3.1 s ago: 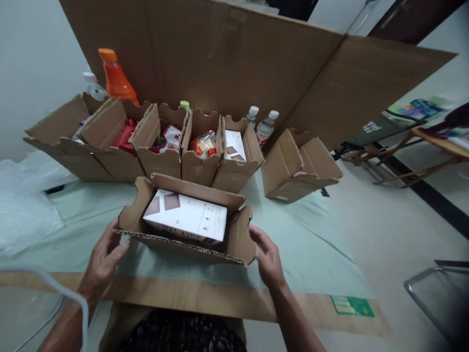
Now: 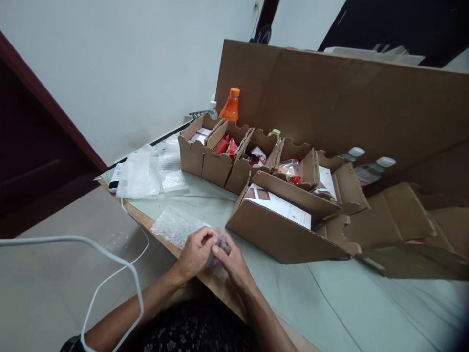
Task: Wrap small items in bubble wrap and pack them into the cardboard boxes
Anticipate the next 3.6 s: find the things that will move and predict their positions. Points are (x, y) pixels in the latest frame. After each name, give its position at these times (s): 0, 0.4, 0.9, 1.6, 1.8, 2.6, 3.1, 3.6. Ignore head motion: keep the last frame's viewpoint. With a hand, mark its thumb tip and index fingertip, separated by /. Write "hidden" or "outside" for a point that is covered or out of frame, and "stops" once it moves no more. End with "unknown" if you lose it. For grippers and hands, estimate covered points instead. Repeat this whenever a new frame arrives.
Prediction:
bubble wrap strip: (185, 235) (220, 250) (224, 257) (247, 275) (256, 298) (325, 341) (326, 324) (324, 328)
left hand: (213, 233)/(217, 238) (181, 205)/(182, 193) (177, 203)/(180, 203) (213, 249)/(212, 241) (221, 262)/(223, 262) outside (304, 335)/(317, 317) (301, 325)/(307, 321)
right hand: (213, 244)/(212, 229) (246, 256)/(243, 251) (256, 267)/(251, 262) (286, 286)/(292, 268) (301, 314)/(301, 285) outside outside outside

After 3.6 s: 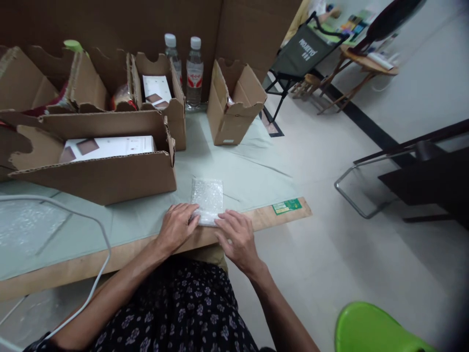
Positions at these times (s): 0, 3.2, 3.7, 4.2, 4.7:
cardboard box with white carton: (101, 158) (70, 180) (189, 179) (228, 169) (221, 147)
bubble wrap strip: (207, 202) (140, 156) (226, 173) (258, 172) hidden
left hand: (197, 214)/(200, 207) (61, 217)/(34, 190) (158, 206)/(141, 177) (189, 174)/(187, 157) (193, 186)/(184, 161)
right hand: (218, 227)/(212, 219) (148, 195)/(149, 164) (215, 204)/(222, 186) (240, 203)/(254, 177) unknown

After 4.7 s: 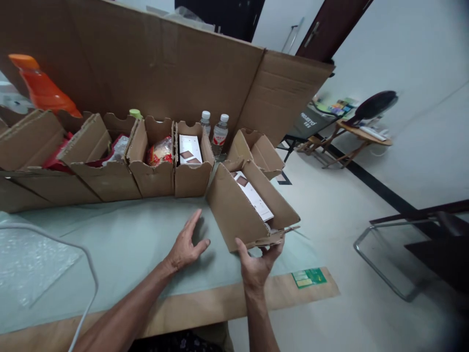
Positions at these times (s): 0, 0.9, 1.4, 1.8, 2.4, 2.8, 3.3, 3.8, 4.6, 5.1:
cardboard box with white carton: (241, 206) (233, 171) (227, 161) stops
cardboard box with white carton: (193, 159) (193, 159) (193, 159) (194, 169) (229, 244) (148, 198) (141, 199) stops
bubble wrap strip: (33, 264) (33, 264) (33, 264) (33, 264) (33, 264) (33, 264) outside (146, 279) (160, 271) (167, 266)
left hand: (207, 240)/(202, 211) (203, 237)/(195, 210) (202, 234)/(197, 213) (177, 219)/(168, 204) (183, 256)/(176, 227) (109, 232)/(93, 213) outside (63, 286)/(71, 270) (121, 262)/(122, 247) (131, 272)/(139, 263)

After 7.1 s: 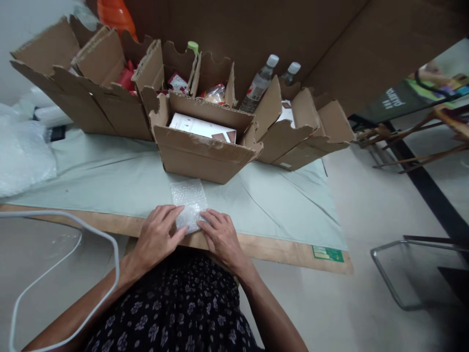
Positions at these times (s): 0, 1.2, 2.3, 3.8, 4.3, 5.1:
bubble wrap strip: (189, 205) (190, 206) (186, 215) (245, 139) stops
left hand: (184, 224)/(187, 209) (182, 212)/(187, 207) (188, 218)/(184, 202) unknown
right hand: (204, 229)/(195, 224) (198, 217)/(194, 212) (200, 221)/(193, 215) (253, 132)/(254, 139) (247, 131)/(245, 135) (252, 171)/(257, 154)

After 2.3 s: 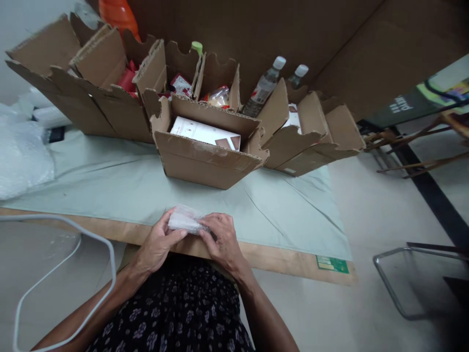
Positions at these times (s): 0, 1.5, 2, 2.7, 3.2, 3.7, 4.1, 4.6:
cardboard box with white carton: (207, 146) (207, 146) (207, 146) (207, 146) (177, 179) (206, 196) (200, 197) (270, 178)
bubble wrap strip: (185, 222) (249, 145) (247, 146) (248, 145) (232, 181) (252, 202) (245, 205) (286, 203)
right hand: (200, 229)/(193, 223) (258, 137)/(258, 145) (252, 136)/(249, 140) (256, 178)/(262, 160) (223, 210)/(234, 180) (233, 247)/(256, 216) (235, 250)/(261, 193) (260, 219)/(308, 207)

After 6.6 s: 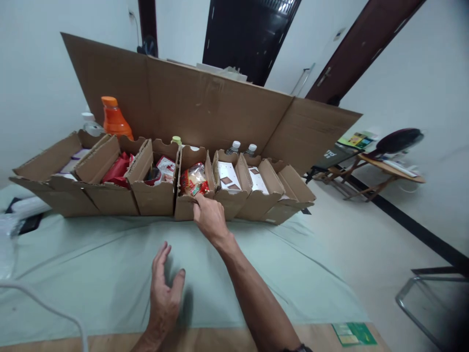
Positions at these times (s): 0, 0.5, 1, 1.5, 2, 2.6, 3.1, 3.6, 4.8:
cardboard box with snack bag: (193, 186) (234, 275) (217, 236) (214, 216) (222, 220) stops
wide bubble wrap sheet: hidden hidden hidden hidden outside outside outside (26, 250) outside
left hand: (178, 268)/(169, 247) (154, 283)/(135, 251) (184, 267)/(172, 238) (188, 251)/(173, 223) (157, 275)/(156, 249) (121, 293)/(128, 272) (114, 294)/(123, 280) (73, 291)/(82, 265) (100, 349)/(127, 324)
right hand: (196, 205)/(192, 204) (293, 322)/(295, 296) (243, 268)/(246, 251) (234, 249)/(235, 240) (250, 270)/(249, 264) (50, 290)/(40, 298) (3, 266)/(3, 272) (89, 233)/(76, 238) outside

